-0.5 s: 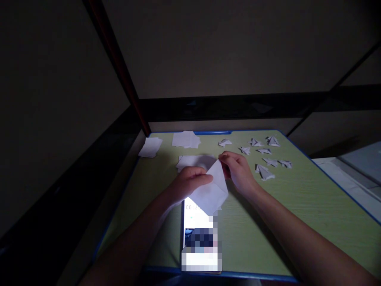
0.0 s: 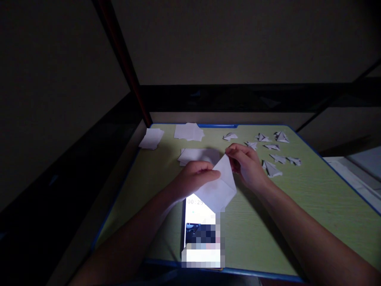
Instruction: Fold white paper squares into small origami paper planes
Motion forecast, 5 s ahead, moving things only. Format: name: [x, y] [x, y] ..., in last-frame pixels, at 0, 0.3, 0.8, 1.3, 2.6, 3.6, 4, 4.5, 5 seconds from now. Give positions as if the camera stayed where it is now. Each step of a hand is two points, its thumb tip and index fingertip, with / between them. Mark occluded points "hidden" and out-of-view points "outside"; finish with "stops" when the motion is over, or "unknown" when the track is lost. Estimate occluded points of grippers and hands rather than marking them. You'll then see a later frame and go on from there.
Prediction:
partly folded white paper: [218, 186] [218, 186] [221, 186] [215, 169] [213, 169] [210, 171] [211, 172] [211, 175] [210, 179]
left hand: [221, 174]/[213, 181] [221, 174]/[214, 181] [223, 174]/[213, 181] [214, 161]/[211, 170] [211, 161]/[205, 171] [209, 160]/[208, 151] [210, 160]/[208, 152] [212, 162]/[201, 172] [215, 165]/[205, 173]
right hand: [226, 151]/[230, 161] [226, 154]/[229, 162] [226, 153]/[228, 159] [221, 149]/[226, 164] [215, 154]/[222, 171] [212, 157]/[221, 171] [213, 158]/[218, 168] [210, 166]/[217, 172] [207, 170]/[219, 174]

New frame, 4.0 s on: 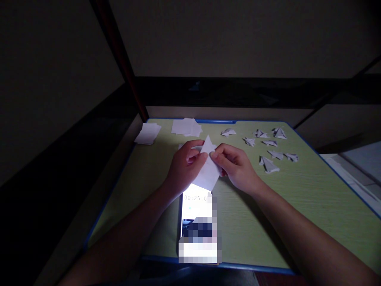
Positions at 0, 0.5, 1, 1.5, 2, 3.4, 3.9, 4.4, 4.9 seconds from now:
partly folded white paper: [208, 168] [207, 171] [207, 175] [206, 176] [207, 176] [213, 164] [211, 165] stops
left hand: [207, 156]/[205, 147] [209, 157]/[197, 168] [212, 160]/[202, 169] [213, 158]/[202, 168] [213, 158]/[207, 167] [203, 147]/[201, 152] [201, 149]/[198, 157] [203, 150]/[197, 160] [209, 158]/[203, 165]
right hand: [210, 153]/[215, 164] [207, 161]/[214, 167] [204, 166]/[216, 169] [206, 165]/[218, 171] [204, 165]/[219, 170] [215, 149]/[222, 159] [213, 150]/[220, 160] stops

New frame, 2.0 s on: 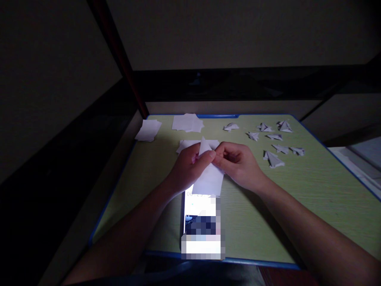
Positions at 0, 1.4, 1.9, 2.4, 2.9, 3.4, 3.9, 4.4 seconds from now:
partly folded white paper: [209, 172] [216, 159] [213, 160] [212, 161] [213, 161] [216, 165] [217, 171] [220, 175]
left hand: [215, 153]/[209, 162] [204, 142]/[202, 147] [203, 144]/[200, 152] [205, 145]/[199, 155] [211, 153]/[205, 161] [213, 155]/[208, 164] [217, 159]/[206, 170] [217, 162]/[205, 172]
right hand: [206, 160]/[221, 166] [218, 144]/[225, 154] [215, 145]/[223, 155] [215, 146]/[223, 157] [216, 145]/[223, 157] [218, 144]/[224, 155] [219, 146]/[226, 158] [221, 147]/[226, 154]

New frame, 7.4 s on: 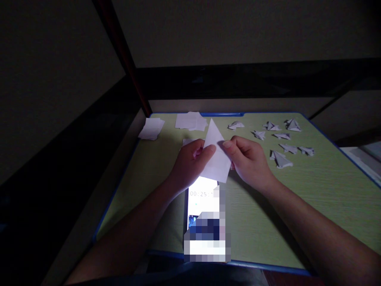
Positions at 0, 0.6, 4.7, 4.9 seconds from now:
partly folded white paper: [215, 155] [216, 155] [210, 147] [209, 147]
right hand: [221, 142]/[232, 161] [222, 139]/[229, 161] [218, 145]/[226, 155] [218, 146]/[226, 154]

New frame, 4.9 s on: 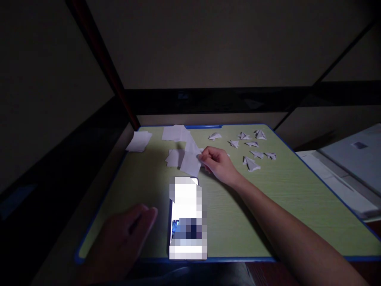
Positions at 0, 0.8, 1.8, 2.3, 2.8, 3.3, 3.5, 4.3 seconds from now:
partly folded white paper: [191, 157] [192, 157] [193, 156] [189, 159] [189, 165] [193, 172] stops

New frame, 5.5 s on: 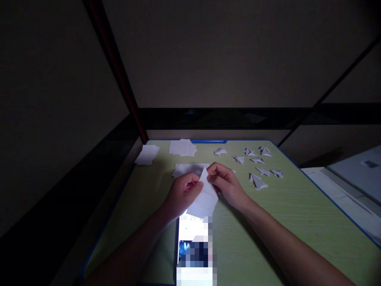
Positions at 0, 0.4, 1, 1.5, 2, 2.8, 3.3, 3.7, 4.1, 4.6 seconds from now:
partly folded white paper: [204, 196] [203, 200] [203, 201] [205, 204] [205, 205] [183, 172] [177, 169] [178, 169] [183, 173] [199, 187]
left hand: [204, 184]/[197, 192] [205, 187]/[199, 194] [204, 186]/[199, 192] [206, 188]/[199, 194] [207, 188]/[199, 195] [177, 162]/[174, 169] [170, 159]/[168, 167] [172, 161]/[170, 167] [179, 163]/[176, 169] [198, 176]/[194, 182]
right hand: [207, 177]/[210, 180] [206, 174]/[210, 178] [208, 170]/[209, 176] [206, 174]/[210, 178] [210, 171]/[211, 176] [202, 181]/[203, 172] [189, 261]/[180, 211] [189, 263]/[181, 211] [195, 196]/[197, 186] [203, 173]/[206, 179]

